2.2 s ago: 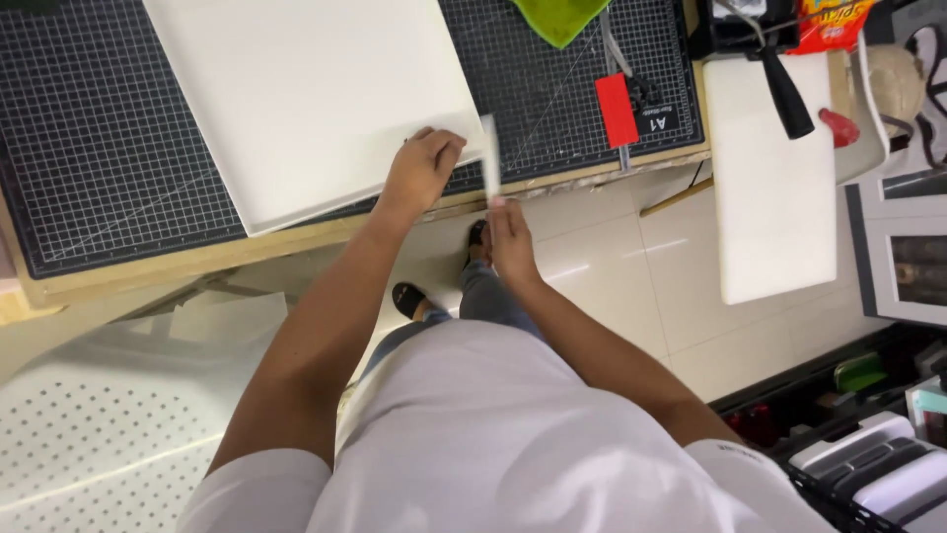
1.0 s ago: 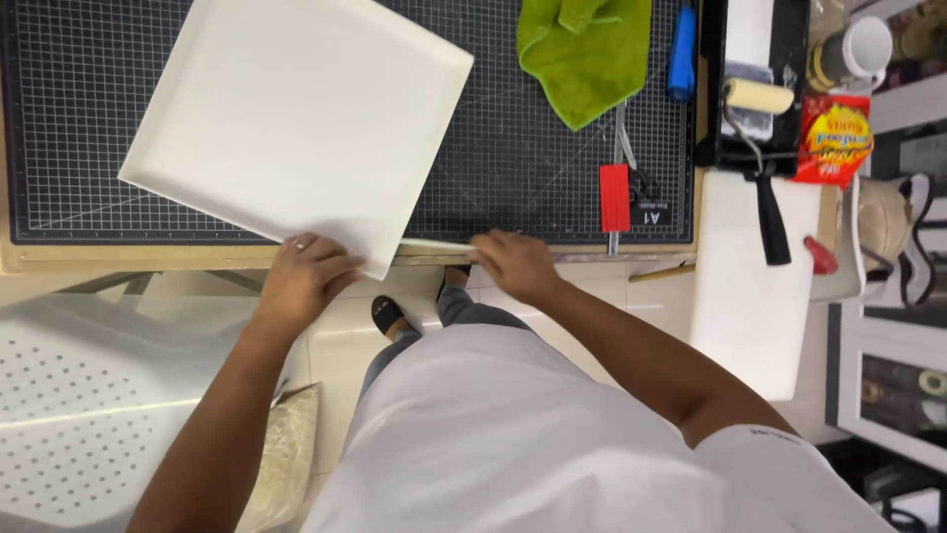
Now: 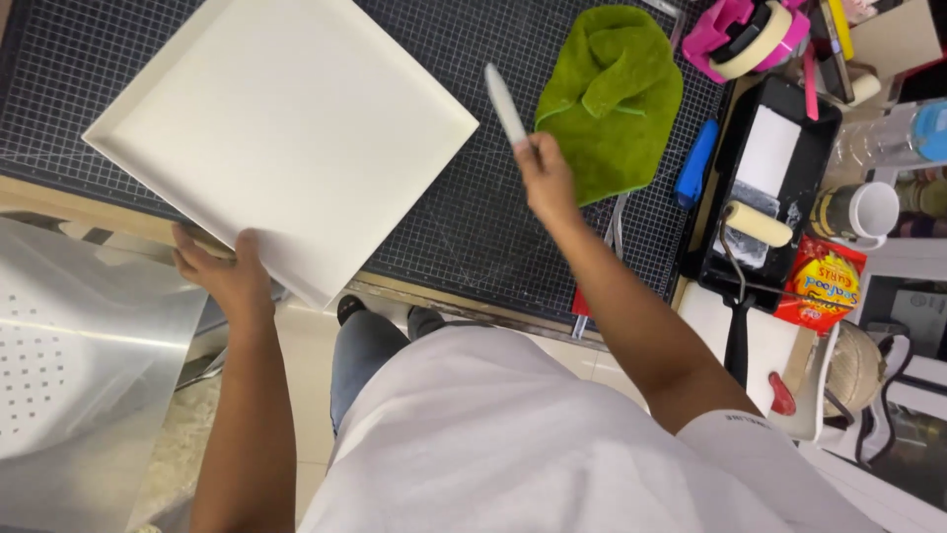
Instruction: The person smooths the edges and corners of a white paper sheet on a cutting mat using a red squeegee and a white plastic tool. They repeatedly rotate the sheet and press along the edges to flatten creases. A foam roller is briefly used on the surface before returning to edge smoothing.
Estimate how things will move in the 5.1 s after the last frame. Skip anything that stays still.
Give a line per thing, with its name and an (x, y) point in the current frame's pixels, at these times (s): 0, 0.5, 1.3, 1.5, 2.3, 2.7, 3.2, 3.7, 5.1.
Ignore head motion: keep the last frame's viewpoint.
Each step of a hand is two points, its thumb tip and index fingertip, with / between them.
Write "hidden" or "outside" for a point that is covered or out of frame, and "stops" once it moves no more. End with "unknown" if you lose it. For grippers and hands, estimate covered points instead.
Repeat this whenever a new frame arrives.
white square paper box lid: (284, 130) (274, 142) (330, 82) (329, 83) (325, 90) (322, 88) (324, 93) (323, 96) (354, 81)
white plastic bone folder tool: (515, 129) (490, 170) (544, 150) (534, 144) (531, 162) (520, 170) (511, 163) (531, 170) (499, 103)
left hand: (243, 237)/(172, 229) (236, 253)/(176, 241) (267, 167)/(241, 159) (267, 169)/(238, 163) (270, 173)/(236, 167) (267, 176)/(234, 169) (272, 181)/(240, 173) (271, 184)/(240, 178) (327, 174)/(299, 157)
right hand: (519, 144)/(517, 153) (498, 169)/(481, 183) (546, 150)/(539, 141) (536, 139)/(527, 134) (532, 156)/(526, 150) (523, 162)/(515, 157) (514, 155)/(505, 150) (534, 159)/(528, 154) (506, 123)/(501, 96)

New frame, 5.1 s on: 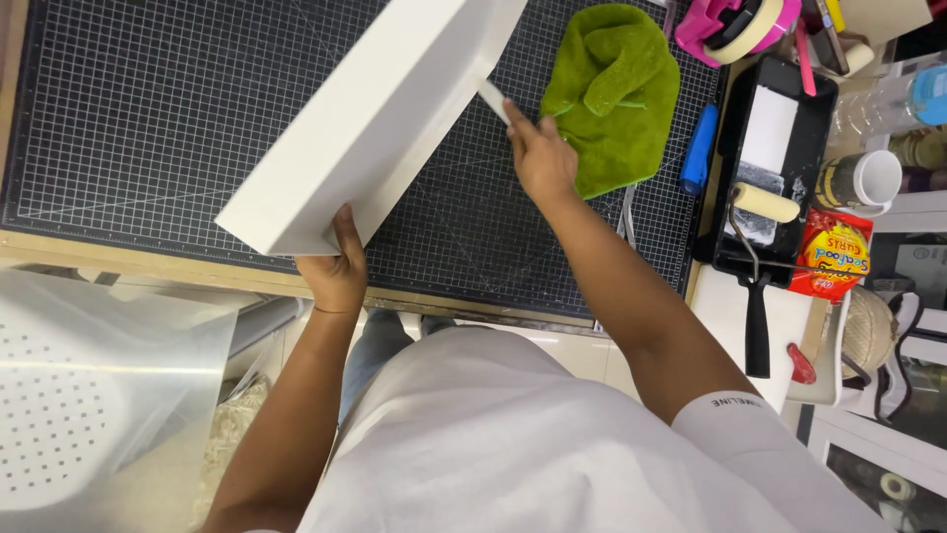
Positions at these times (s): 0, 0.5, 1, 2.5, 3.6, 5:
white square paper box lid: (370, 111) (393, 119) (419, 126) (416, 115) (413, 121) (405, 140)
white plastic bone folder tool: (503, 111) (511, 97) (483, 142) (505, 105) (447, 183) (429, 213)
left hand: (351, 202)/(325, 189) (366, 211)/(334, 187) (362, 225)/(344, 227) (355, 226)/(317, 193) (362, 220)/(324, 195) (360, 237)/(321, 194)
right hand: (512, 129)/(504, 104) (523, 118)/(513, 88) (500, 169)/(488, 145) (512, 126)/(510, 97) (461, 208)/(456, 182) (445, 233)/(438, 204)

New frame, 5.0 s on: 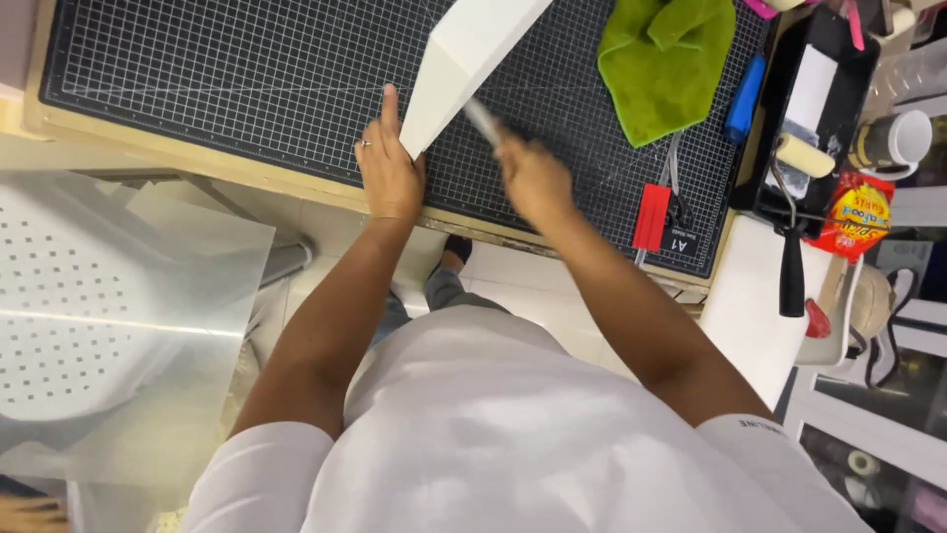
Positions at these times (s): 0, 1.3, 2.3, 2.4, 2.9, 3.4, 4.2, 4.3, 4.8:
white square paper box lid: (473, 44) (467, 35) (451, 51) (458, 47) (454, 51) (459, 55) (446, 54) (447, 54) (440, 60)
white plastic bone folder tool: (488, 127) (436, 182) (468, 141) (438, 179) (496, 113) (434, 188) (450, 156) (428, 181) (446, 172)
left hand: (409, 153)/(385, 93) (430, 83)/(413, 46) (428, 86)/(414, 56) (425, 86)/(411, 55) (425, 87)/(407, 54) (428, 90)/(408, 52) (424, 86)/(405, 57) (423, 89)/(404, 60) (425, 89)/(411, 65)
right hand: (504, 149)/(496, 120) (446, 209)/(437, 174) (486, 164)/(475, 135) (457, 212)/(438, 188) (506, 139)/(502, 111) (445, 210)/(433, 176) (468, 189)/(457, 184) (445, 213)/(426, 174) (458, 193)/(447, 152)

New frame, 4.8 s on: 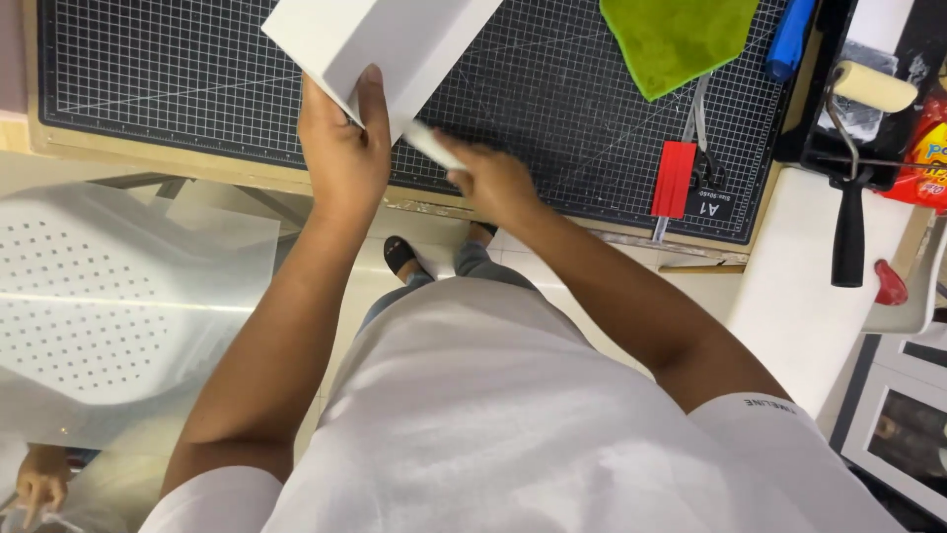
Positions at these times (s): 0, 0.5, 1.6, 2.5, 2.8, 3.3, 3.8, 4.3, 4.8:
white square paper box lid: (382, 38) (374, 48) (363, 47) (367, 45) (367, 47) (387, 45) (391, 37) (405, 18) (405, 13)
white plastic bone folder tool: (438, 152) (430, 161) (418, 162) (422, 160) (418, 159) (447, 121) (441, 121) (420, 168) (448, 121)
left hand: (369, 74)/(352, 49) (373, 76)/(382, 88) (376, 75)/(387, 108) (375, 76)/(383, 99) (369, 74)/(375, 90) (370, 77)/(350, 52) (366, 77)/(340, 46) (372, 78)/(319, 13) (365, 74)/(315, 8)
right hand: (453, 173)/(435, 131) (446, 180)/(412, 144) (440, 182)/(415, 144) (440, 180)/(421, 146) (429, 189)/(420, 141) (458, 151)/(454, 102) (452, 139)/(446, 108) (427, 184)/(413, 152) (463, 143)/(452, 143)

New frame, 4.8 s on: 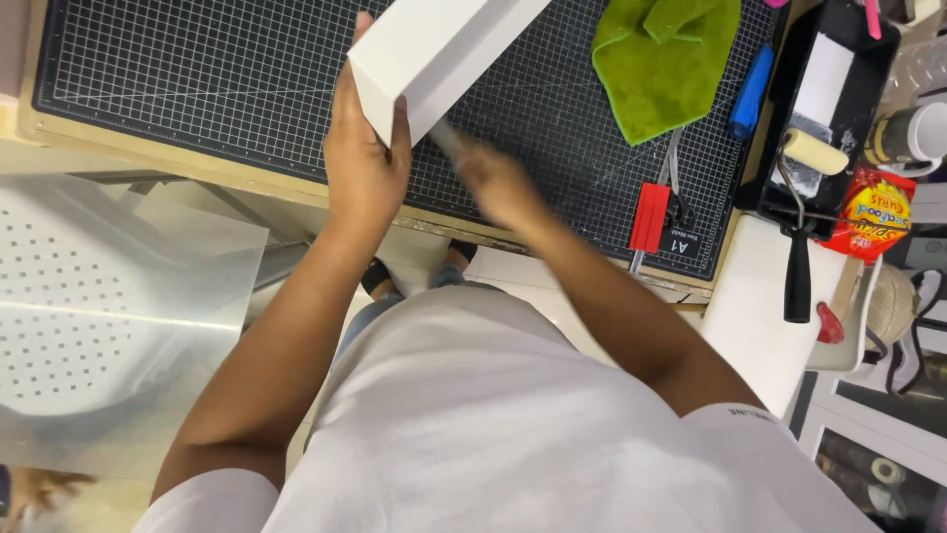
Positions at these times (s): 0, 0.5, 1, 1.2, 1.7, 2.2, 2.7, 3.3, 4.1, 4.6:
white square paper box lid: (440, 44) (449, 39) (455, 29) (440, 25) (442, 19) (443, 21) (445, 23) (445, 22) (433, 28) (343, 3)
white plastic bone folder tool: (451, 145) (503, 79) (497, 76) (471, 115) (520, 68) (526, 58) (528, 50) (532, 48) (551, 16) (451, 130)
left hand: (396, 94)/(358, 30) (398, 93)/(356, 30) (391, 112)/(362, 55) (384, 122)/(368, 99) (388, 110)/(381, 109) (391, 108)/(382, 108) (389, 113)/(386, 114) (391, 107)/(384, 105) (393, 119)/(387, 113) (364, 100)/(326, 69)
right hand: (465, 166)/(453, 166) (506, 93)/(507, 72) (504, 104)/(497, 111) (487, 141)/(479, 139) (528, 92)/(520, 67) (536, 83)/(528, 56) (536, 76)/(529, 49) (521, 77)/(513, 71) (556, 33)/(558, 3) (466, 156)/(460, 156)

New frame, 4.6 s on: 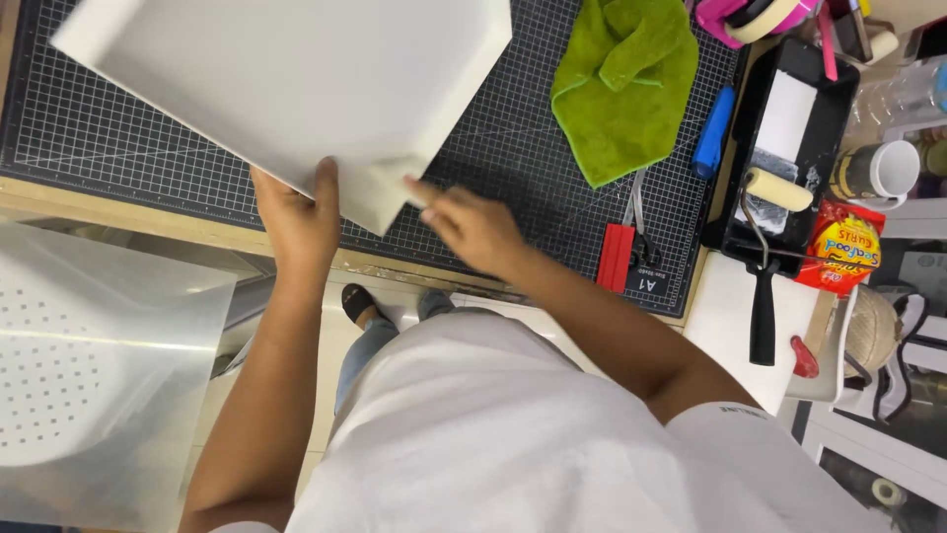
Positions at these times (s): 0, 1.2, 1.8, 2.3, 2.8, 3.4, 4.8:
white square paper box lid: (296, 74) (329, 98) (336, 105) (331, 102) (331, 97) (323, 86) (330, 70)
white plastic bone folder tool: (407, 190) (420, 262) (436, 212) outside (519, 22) (506, 72) (533, 42)
left hand: (320, 162)/(281, 135) (370, 184)/(346, 125) (374, 183)/(347, 121) (371, 186)/(345, 123) (371, 186)/(344, 128) (370, 184)/(344, 126) (342, 182)/(345, 126)
right hand: (422, 215)/(418, 212) (456, 249)/(429, 232) (452, 224)/(434, 199) (550, 16)/outside (529, 40)/(515, 11) (501, 65)/(509, 38) (540, 52)/(522, 16)

